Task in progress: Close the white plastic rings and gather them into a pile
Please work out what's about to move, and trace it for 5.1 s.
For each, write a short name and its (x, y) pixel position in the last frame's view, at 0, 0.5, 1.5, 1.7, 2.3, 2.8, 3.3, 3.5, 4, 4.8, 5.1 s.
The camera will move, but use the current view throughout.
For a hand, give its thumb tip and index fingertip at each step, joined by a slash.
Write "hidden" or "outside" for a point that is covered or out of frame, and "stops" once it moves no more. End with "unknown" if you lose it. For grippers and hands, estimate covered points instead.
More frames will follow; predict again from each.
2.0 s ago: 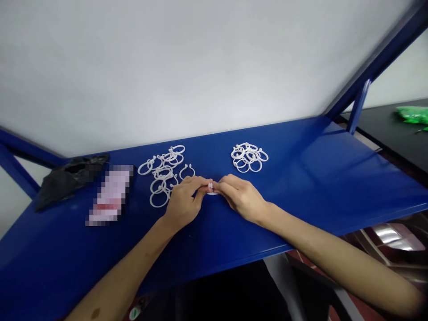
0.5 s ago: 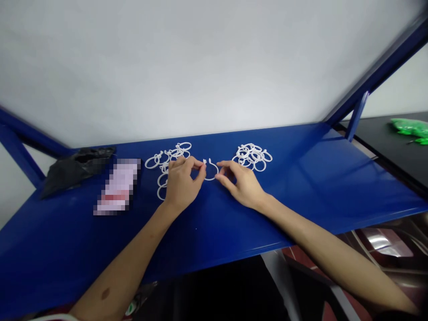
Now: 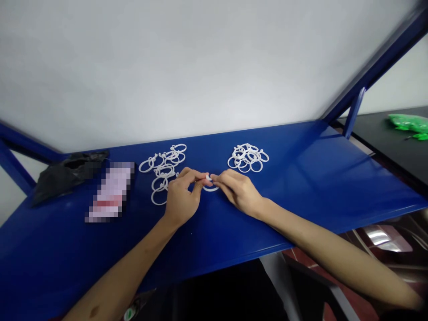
white plastic ring: (211, 184) (234, 171) (263, 156) hidden hidden hidden hidden hidden hidden hidden hidden
white plastic ring: hidden hidden hidden hidden (176, 162) (186, 164) (212, 173) (210, 178) (216, 179) (262, 156) (261, 156)
left hand: (206, 174)/(208, 179) (187, 164)/(186, 156) (186, 168)/(185, 165) (186, 165)/(187, 166) (178, 155)/(184, 156) (187, 160)/(191, 158) (217, 184)/(217, 182) (208, 172)/(206, 169) (208, 176)/(211, 172) (184, 171)/(185, 166) (182, 170)/(184, 164)

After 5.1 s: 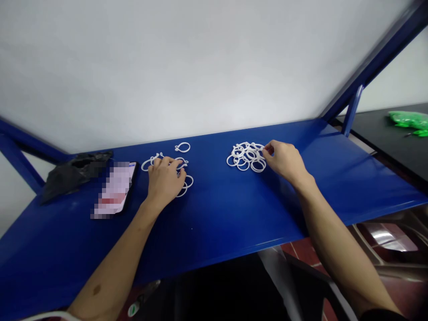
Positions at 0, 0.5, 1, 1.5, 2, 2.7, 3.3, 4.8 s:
white plastic ring: hidden hidden hidden hidden (176, 161) (209, 174) (221, 190) (265, 163)
white plastic ring: hidden hidden hidden hidden hidden hidden (186, 179) (189, 170)
left hand: (183, 168)/(185, 163) (185, 167)/(184, 168) (187, 165)/(184, 168) (186, 166)/(185, 167) (180, 160)/(180, 162) (207, 168)/(206, 167) (219, 184)/(213, 193) (186, 165)/(187, 165)
right hand: (265, 151)/(265, 152) (265, 157)/(266, 159) (268, 152)/(268, 153) (264, 153)/(262, 153) (265, 150)/(264, 149) (217, 179)/(214, 170) (219, 186)/(214, 190) (267, 141)/(261, 141)

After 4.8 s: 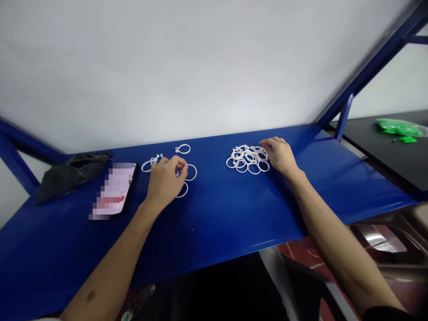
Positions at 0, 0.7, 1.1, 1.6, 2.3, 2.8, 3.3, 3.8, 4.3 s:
white plastic ring: (189, 172) (214, 179) (213, 176) (216, 181) (261, 159) hidden hidden hidden hidden
white plastic ring: (183, 149) (183, 149) (183, 149) (183, 149) (185, 149) (206, 150) (212, 161) (214, 186) (211, 192)
left hand: (186, 167)/(187, 167) (212, 175)/(211, 174) (210, 172)/(209, 172) (210, 177)/(212, 178) (193, 158)/(188, 152) (193, 156)/(194, 153) (208, 165)/(208, 168) (209, 180)/(210, 181) (209, 188)/(212, 193)
right hand: (265, 145)/(259, 145) (217, 181)/(214, 170) (219, 177)/(211, 170) (220, 179)/(213, 180) (258, 157)/(258, 158) (261, 150)/(260, 150) (240, 161)/(237, 155) (218, 182)/(215, 184) (222, 191)/(213, 197)

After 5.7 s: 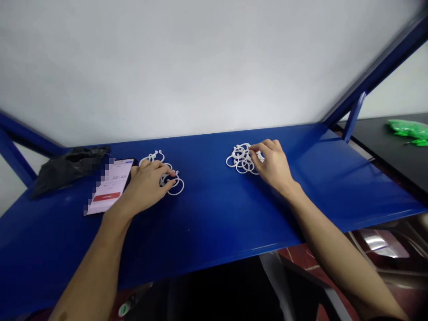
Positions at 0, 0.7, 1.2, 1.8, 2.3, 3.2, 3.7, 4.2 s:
white plastic ring: (168, 180) (210, 179) (212, 186) (222, 171) (262, 147) hidden hidden hidden
white plastic ring: hidden hidden hidden hidden hidden (173, 183) (185, 181) (201, 180)
left hand: (174, 177)/(174, 176) (204, 178)/(202, 174) (203, 184)/(203, 189) (200, 178)/(202, 173) (177, 168)/(177, 167) (161, 167)/(168, 163) (166, 165)/(171, 163) (194, 170)/(199, 169)
right hand: (253, 150)/(250, 150) (216, 180)/(212, 174) (218, 187)/(208, 187) (224, 174)/(218, 174) (258, 145)/(255, 146) (241, 152)/(236, 147) (185, 189)/(187, 186) (204, 186)/(202, 182)

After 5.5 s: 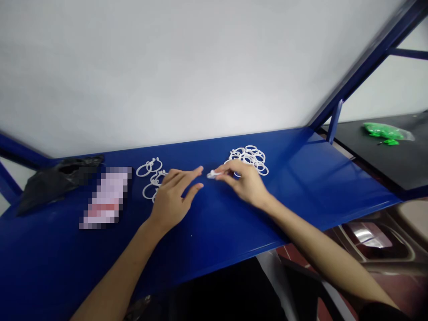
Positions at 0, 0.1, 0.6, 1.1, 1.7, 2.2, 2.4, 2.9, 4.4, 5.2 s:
white plastic ring: (215, 175) (237, 156) (249, 148) (247, 149) (247, 149) hidden hidden hidden hidden hidden
white plastic ring: hidden hidden hidden hidden (177, 168) (196, 169) (204, 173) (206, 178) (202, 181) (197, 184)
white plastic ring: hidden hidden hidden hidden hidden (180, 175) (192, 176) stops
left hand: (197, 183)/(201, 172) (185, 177)/(187, 166) (163, 169)/(157, 166) (163, 173)/(159, 174) (173, 174)/(173, 172) (174, 173)/(178, 171) (172, 174)/(178, 173) (196, 186)/(196, 184) (180, 172)/(181, 168) (196, 179)/(197, 180)
right hand: (217, 176)/(215, 174) (231, 161)/(230, 160) (254, 147)/(251, 149) (255, 140)/(248, 142) (182, 171)/(184, 167) (202, 164)/(199, 164) (209, 168)/(207, 167) (211, 173)/(208, 173) (209, 176)/(204, 177) (204, 184)/(200, 188)

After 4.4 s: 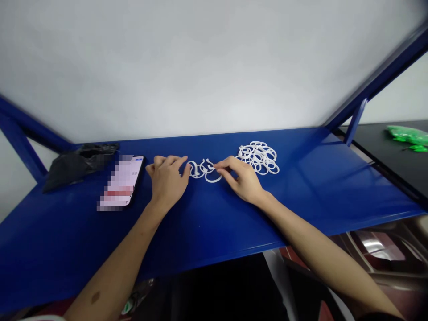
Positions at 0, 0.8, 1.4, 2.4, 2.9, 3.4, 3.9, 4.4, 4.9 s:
white plastic ring: (213, 174) (208, 176) (244, 155) (259, 177) (259, 177) (256, 179) (263, 173) (264, 174) hidden
white plastic ring: (206, 167) (206, 167) (206, 167) (202, 163) (216, 173) (216, 171) (213, 170) (212, 171) (217, 170)
left hand: (190, 164)/(191, 160) (207, 171)/(207, 173) (202, 174)/(204, 168) (200, 169)/(197, 172) (207, 174)/(207, 176) (206, 172)/(206, 175) (208, 175)/(207, 178) (211, 177)/(208, 180) (209, 178)/(212, 177)
right hand: (220, 170)/(214, 170) (215, 177)/(210, 180) (240, 156)/(238, 157) (264, 159)/(258, 157) (213, 174)/(204, 166) (262, 187)/(258, 183) (261, 179)/(259, 179) (262, 180)/(260, 178) (221, 168)/(221, 168)

